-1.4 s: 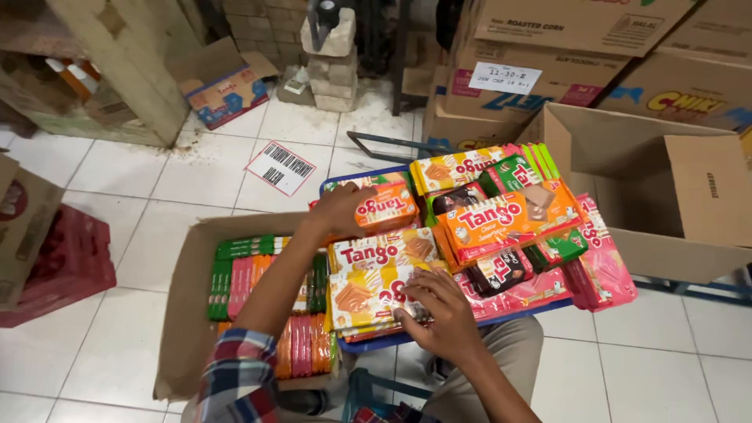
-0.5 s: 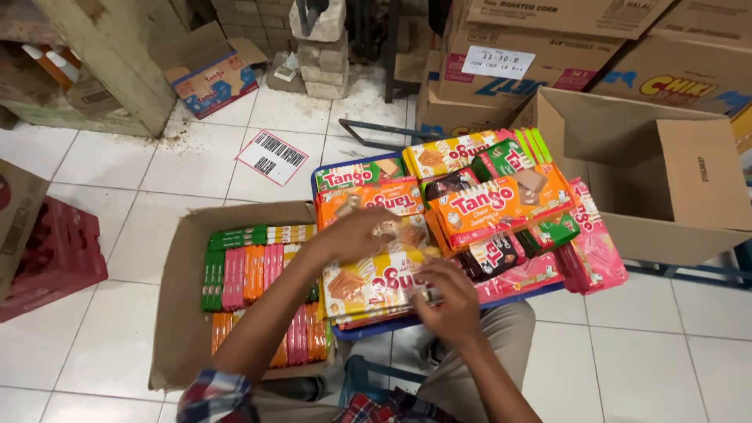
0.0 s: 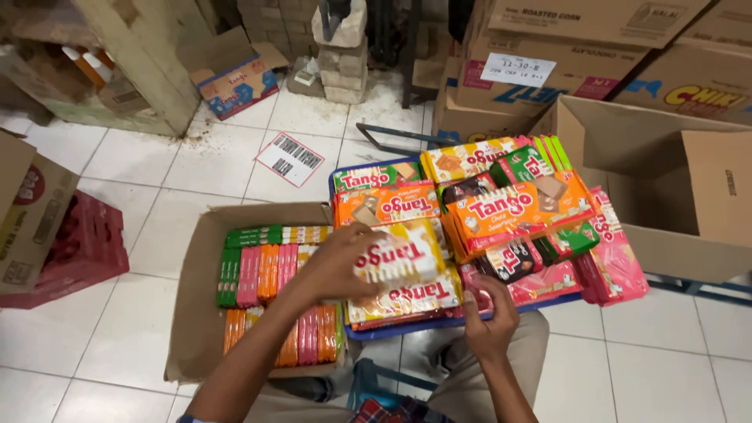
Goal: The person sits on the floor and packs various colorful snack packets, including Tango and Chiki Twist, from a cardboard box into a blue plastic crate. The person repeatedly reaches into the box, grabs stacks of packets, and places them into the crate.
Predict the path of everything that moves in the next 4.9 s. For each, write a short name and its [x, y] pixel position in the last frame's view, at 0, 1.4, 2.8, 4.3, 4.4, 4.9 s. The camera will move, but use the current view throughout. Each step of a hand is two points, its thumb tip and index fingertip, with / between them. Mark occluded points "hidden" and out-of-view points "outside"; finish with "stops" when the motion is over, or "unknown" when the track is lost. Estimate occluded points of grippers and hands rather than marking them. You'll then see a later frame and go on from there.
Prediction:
yellow Tango wafer packet stack: [388, 255] [383, 170] [382, 172] hidden hidden hidden
orange Tango wafer packet stack: [518, 209] [518, 209] [519, 209] [388, 165] stops
left hand: [381, 296]/[386, 239] [385, 176]/[362, 165] [442, 207]/[443, 184] [386, 197]/[397, 146] [386, 195]/[396, 144] [389, 193]/[397, 140]
right hand: [472, 297]/[476, 286] [386, 301]/[391, 277] [449, 311]/[454, 299] [417, 302]/[418, 293] stops

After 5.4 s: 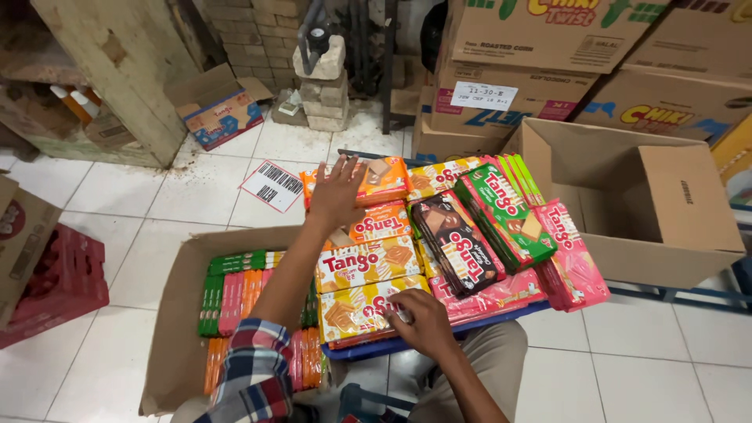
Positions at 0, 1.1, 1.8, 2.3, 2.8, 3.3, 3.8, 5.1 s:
dark chocolate Tango packet stack: [458, 243] [373, 217] [364, 213] stops
green Tango wafer packet stack: [506, 214] [506, 214] [504, 211] [498, 220] [402, 273] [371, 257] [375, 251] [377, 248]
pink Tango wafer packet stack: [571, 254] [571, 254] [571, 254] [571, 254] [571, 254] [571, 254] [562, 251] [441, 312]
left hand: [365, 214]/[367, 167] [377, 326]/[359, 296] [371, 331]/[353, 297] [371, 332]/[351, 292] [414, 312]/[416, 260] [371, 290]/[372, 235] [380, 293]/[376, 232] [445, 362]/[452, 293]
right hand: [389, 317]/[390, 306] [389, 246]/[361, 204] [457, 211]/[475, 171] [495, 252]/[513, 188] [438, 312]/[420, 233] [500, 290]/[504, 231] [515, 295]/[519, 251] [475, 353]/[456, 276]

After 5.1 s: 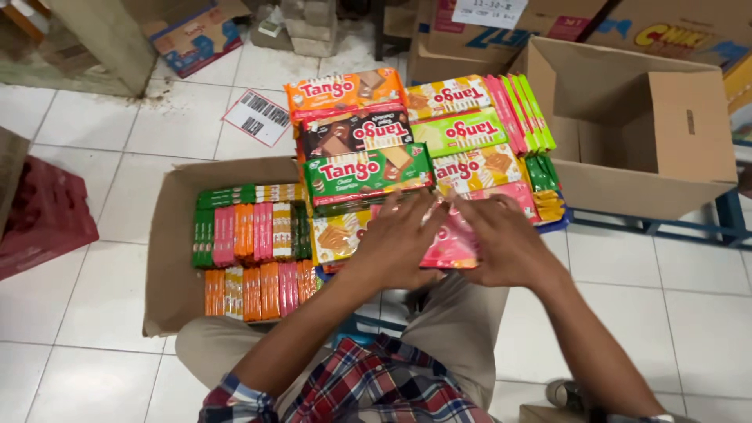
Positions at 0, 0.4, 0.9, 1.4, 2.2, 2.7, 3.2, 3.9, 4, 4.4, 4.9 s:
pink Tango wafer packet stack: [435, 235] [385, 227] stops
yellow Tango wafer packet stack: [282, 230] [282, 230] [282, 230] [282, 230] [282, 230] [287, 224] [289, 228] [241, 293] [257, 318] [390, 313] [534, 212]
left hand: [436, 283]/[447, 217] [384, 269]/[384, 210] [381, 265]/[384, 204] [345, 262]/[322, 217] [293, 272]/[288, 268] [299, 243]/[297, 230] [299, 236]/[270, 235] [248, 334]/[221, 313] [270, 364]/[232, 342] [401, 377]/[363, 338] [426, 355]/[421, 317]
right hand: [466, 275]/[451, 199] [456, 256]/[468, 193] [428, 259]/[433, 212] [357, 325]/[359, 315] [344, 352]/[349, 347] [362, 365]/[360, 356] [357, 358]/[354, 350] [320, 319]/[314, 319] [317, 329]/[305, 308] [380, 368]/[421, 283] [539, 254]/[527, 181]

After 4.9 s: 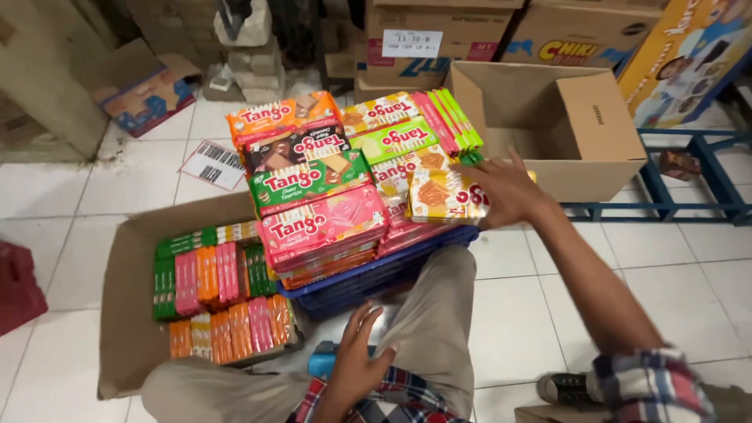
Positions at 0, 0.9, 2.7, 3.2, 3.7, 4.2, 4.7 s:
yellow Tango wafer packet stack: [465, 195] [436, 189] hidden [437, 193] stops
pink Tango wafer packet stack: [228, 271] [228, 271] [236, 268] [217, 271] [212, 304] [355, 172] [423, 136]
left hand: [394, 351]/[384, 314] [372, 346]/[364, 324] [262, 287]/[238, 272] [218, 279]/[209, 270] [240, 343]/[191, 331] [360, 296]/[340, 260] [298, 269]/[258, 246]
right hand: [478, 232]/[453, 169] [461, 210]/[416, 176] unknown

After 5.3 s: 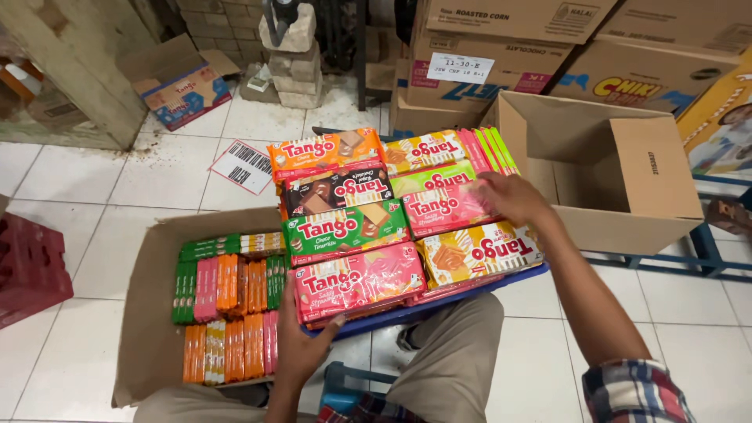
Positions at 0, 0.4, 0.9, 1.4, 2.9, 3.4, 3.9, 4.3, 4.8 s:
orange Tango wafer packet stack: [228, 283] [228, 283] [228, 283] [228, 283] [228, 274] [228, 280] [197, 304] [213, 305] [453, 128]
left hand: [343, 319]/[289, 277] [344, 317]/[294, 276] [325, 306]/[284, 265] [330, 309]/[287, 264] [248, 291]/[231, 275] [252, 290]/[222, 280] [218, 321]/[192, 307] [292, 353]/[222, 330] [314, 317]/[292, 289]
right hand: [475, 185]/[479, 181] [479, 201]/[490, 174] [484, 225]/[498, 193] [489, 223]/[487, 198] [307, 407]/[291, 394] [302, 401]/[289, 390] [258, 336]/[268, 308] [232, 352]/[235, 253] [452, 167]/[435, 90]

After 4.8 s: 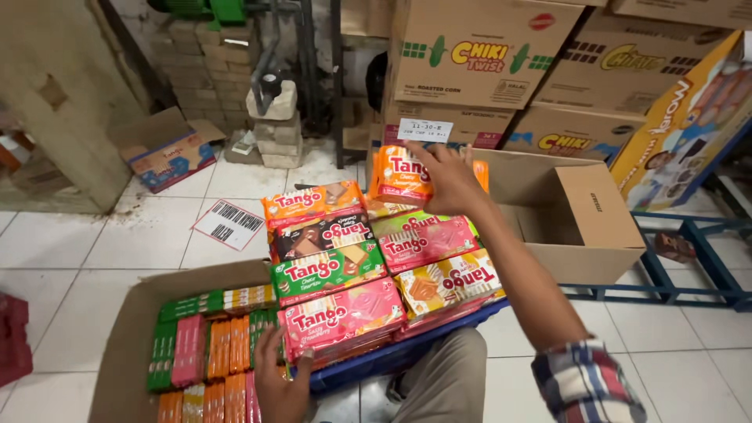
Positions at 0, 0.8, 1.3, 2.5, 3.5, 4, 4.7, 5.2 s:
orange Tango wafer packet stack: [425, 176] [409, 205] [405, 209] hidden hidden [399, 206] stops
pink Tango wafer packet stack: [189, 350] [189, 350] [189, 350] [188, 346] [203, 377] [207, 397] [413, 236] [438, 169]
left hand: [310, 356]/[289, 330] [306, 360]/[276, 339] [305, 358]/[276, 336] [207, 384]/[192, 373] [203, 373]/[192, 381] [224, 413]/[181, 400] [333, 364]/[312, 336] [315, 382]/[268, 357]
right hand: [427, 209]/[408, 148] [410, 196]/[414, 189] [408, 212]/[409, 200] outside outside [219, 414]/[226, 366] [441, 272]/[433, 214] [419, 202]/[416, 156]

